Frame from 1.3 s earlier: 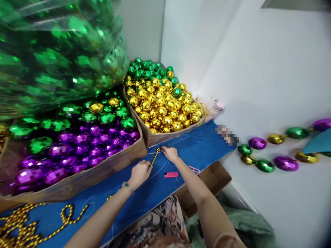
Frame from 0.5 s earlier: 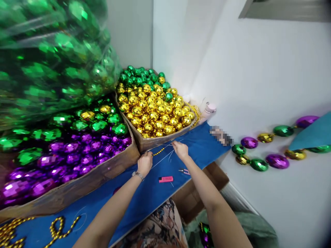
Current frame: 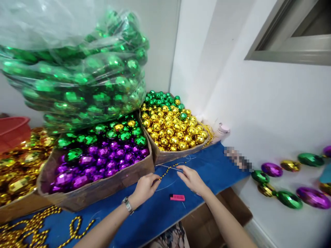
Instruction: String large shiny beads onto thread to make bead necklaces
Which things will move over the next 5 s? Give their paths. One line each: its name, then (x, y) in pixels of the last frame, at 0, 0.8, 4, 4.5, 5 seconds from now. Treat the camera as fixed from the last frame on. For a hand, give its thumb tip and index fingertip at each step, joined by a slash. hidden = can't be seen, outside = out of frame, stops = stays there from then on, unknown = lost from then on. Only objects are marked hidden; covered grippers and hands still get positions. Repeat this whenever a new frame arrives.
gold bead strand with needle and thread: (162, 177) (152, 186) hidden (180, 178) (162, 193)
left hand: (159, 180)/(161, 180) (143, 143)/(143, 137) unknown
right hand: (179, 173)/(176, 169) (168, 187)/(163, 189) unknown

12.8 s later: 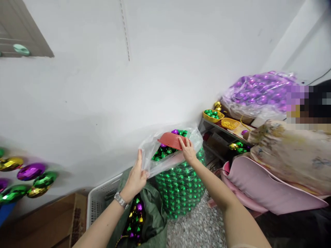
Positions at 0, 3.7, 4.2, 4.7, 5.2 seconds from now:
red plastic basket: (172, 141) (183, 152) (77, 247) hidden hidden
scoop of shiny green beads: hidden (183, 144) (78, 247) hidden hidden
right hand: (184, 148)/(179, 138) (190, 160)/(195, 156) unknown

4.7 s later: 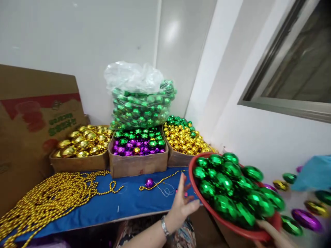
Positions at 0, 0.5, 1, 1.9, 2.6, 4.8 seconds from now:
red plastic basket: (233, 200) (164, 155) (151, 139) (147, 128) (148, 125) (212, 150)
scoop of shiny green beads: (235, 187) (152, 140) (137, 123) (124, 123) (124, 123) hidden
left hand: (197, 203)/(183, 174) (149, 159)/(140, 146) (139, 139)/(133, 136) (136, 133)/(137, 134) (137, 136)/(144, 138) unknown
right hand: (241, 210)/(246, 203) (176, 160)/(179, 159) (162, 132)/(162, 137) (153, 120)/(159, 119) (146, 117)/(151, 113) (216, 161)/(216, 153)

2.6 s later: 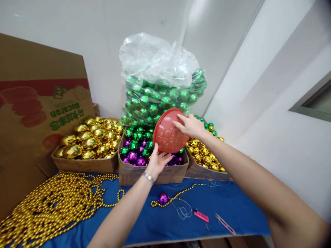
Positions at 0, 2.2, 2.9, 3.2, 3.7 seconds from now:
red plastic basket: (171, 131) (300, 203) hidden hidden hidden
right hand: (173, 122)/(177, 115) (327, 239)/(297, 203) unknown

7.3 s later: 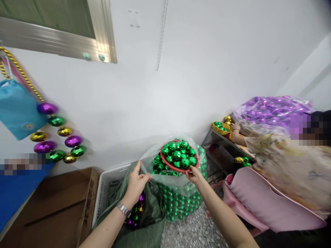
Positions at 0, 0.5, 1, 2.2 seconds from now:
red plastic basket: (179, 158) (179, 149) (124, 162) hidden
clear plastic bag of green beads: (177, 185) (170, 184) (157, 165) hidden
scoop of shiny green beads: (179, 154) (178, 145) (122, 157) hidden
left hand: (151, 173)/(139, 162) (155, 189)/(149, 169) (91, 196)/(98, 180) unknown
right hand: (186, 162)/(184, 164) (184, 158)/(184, 154) (138, 165)/(138, 162) outside

